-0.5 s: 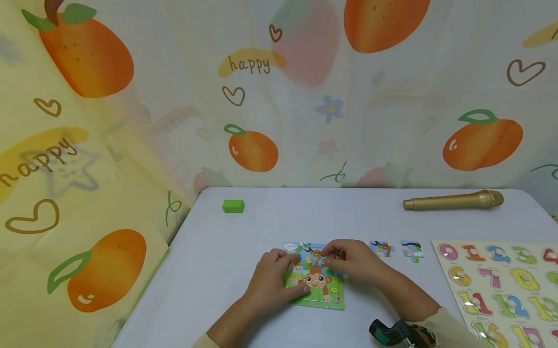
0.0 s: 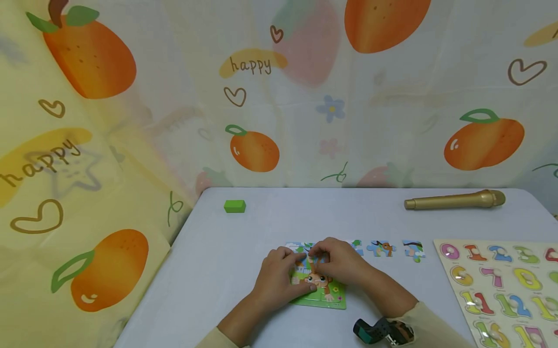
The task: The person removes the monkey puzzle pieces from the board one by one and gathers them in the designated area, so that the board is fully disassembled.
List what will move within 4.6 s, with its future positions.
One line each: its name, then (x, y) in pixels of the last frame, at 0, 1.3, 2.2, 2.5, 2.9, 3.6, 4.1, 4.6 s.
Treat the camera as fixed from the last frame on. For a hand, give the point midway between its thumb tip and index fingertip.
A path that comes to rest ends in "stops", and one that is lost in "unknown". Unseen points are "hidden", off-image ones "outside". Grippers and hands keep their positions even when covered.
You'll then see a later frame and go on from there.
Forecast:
puzzle piece with left half of monkey face: (312, 276) (311, 274) (312, 273) (313, 273) (315, 272) (326, 268) (349, 267) (375, 269)
right hand: (307, 260) (314, 263) (309, 261) (310, 259) (310, 259) (321, 251) (343, 251) (371, 254)

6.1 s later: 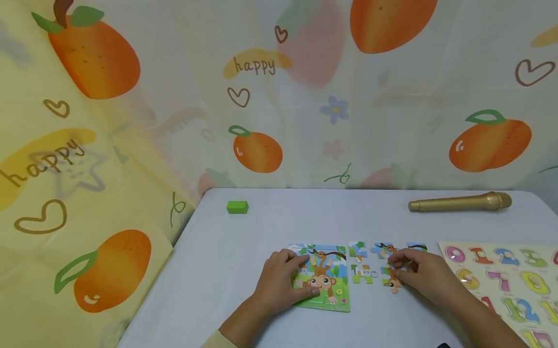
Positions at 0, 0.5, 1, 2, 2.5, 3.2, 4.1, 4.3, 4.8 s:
puzzle piece with monkey eye and ear: (336, 277) (336, 277) (336, 277) (334, 275) (334, 275) (333, 274) (344, 275) (355, 277) (378, 276)
left hand: (309, 272) (311, 271) (327, 274) stops
right hand: (384, 267) (379, 264) (362, 260) (325, 272) (325, 274) (325, 268) (340, 267) (347, 269) (372, 269)

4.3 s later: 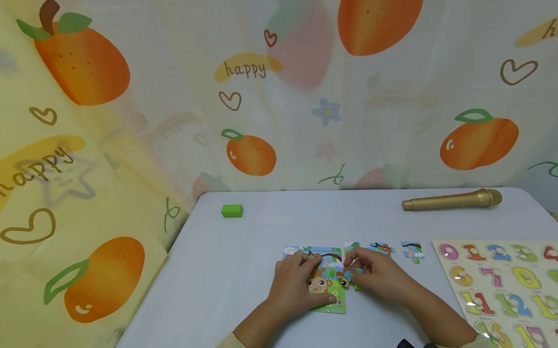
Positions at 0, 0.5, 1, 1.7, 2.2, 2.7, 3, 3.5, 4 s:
puzzle piece with monkey eye and ear: (350, 277) (373, 276) (396, 279) (415, 279) stops
left hand: (324, 276) (323, 276) (323, 275) (324, 275) (324, 274) (324, 275) (323, 274) (311, 271) (282, 283)
right hand: (342, 270) (366, 269) (391, 270) (406, 273) (406, 271) (405, 272) (403, 267) (382, 264) (349, 265)

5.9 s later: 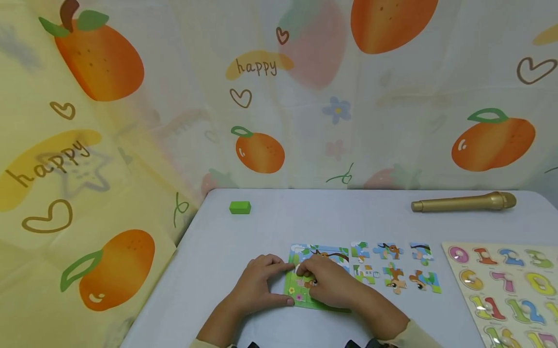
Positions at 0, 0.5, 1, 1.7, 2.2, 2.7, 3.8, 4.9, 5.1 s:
green corner puzzle piece with flowers: (297, 292) (297, 290) (297, 290) (296, 288) (299, 286) (306, 278) (368, 297) (369, 303) (368, 304)
right hand: (299, 281) (300, 281) (299, 281) (294, 276) (297, 272) (306, 264) (362, 284) stops

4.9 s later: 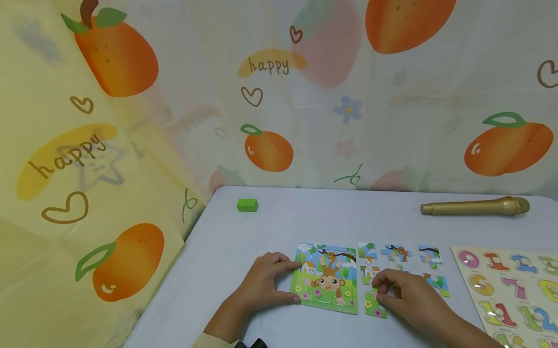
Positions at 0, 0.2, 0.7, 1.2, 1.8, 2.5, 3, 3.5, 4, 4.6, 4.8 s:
left hand: (297, 281) (297, 281) (297, 281) (306, 285) stops
right hand: (368, 290) (369, 289) (367, 282) (352, 274) (319, 280) (321, 289) stops

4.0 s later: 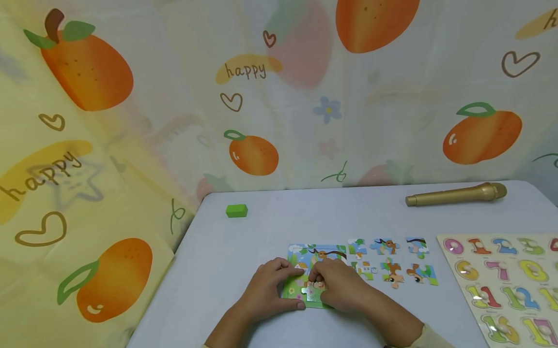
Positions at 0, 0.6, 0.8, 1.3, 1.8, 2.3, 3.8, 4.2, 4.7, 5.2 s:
green edge puzzle piece with monkey chin: (313, 292) (313, 292) (313, 292) (314, 292) (314, 292) (328, 286) (398, 302) (398, 304) stops
right hand: (314, 288) (311, 289) (313, 289) (312, 288) (309, 287) (322, 278) (393, 295) (391, 297) (392, 296) (374, 281)

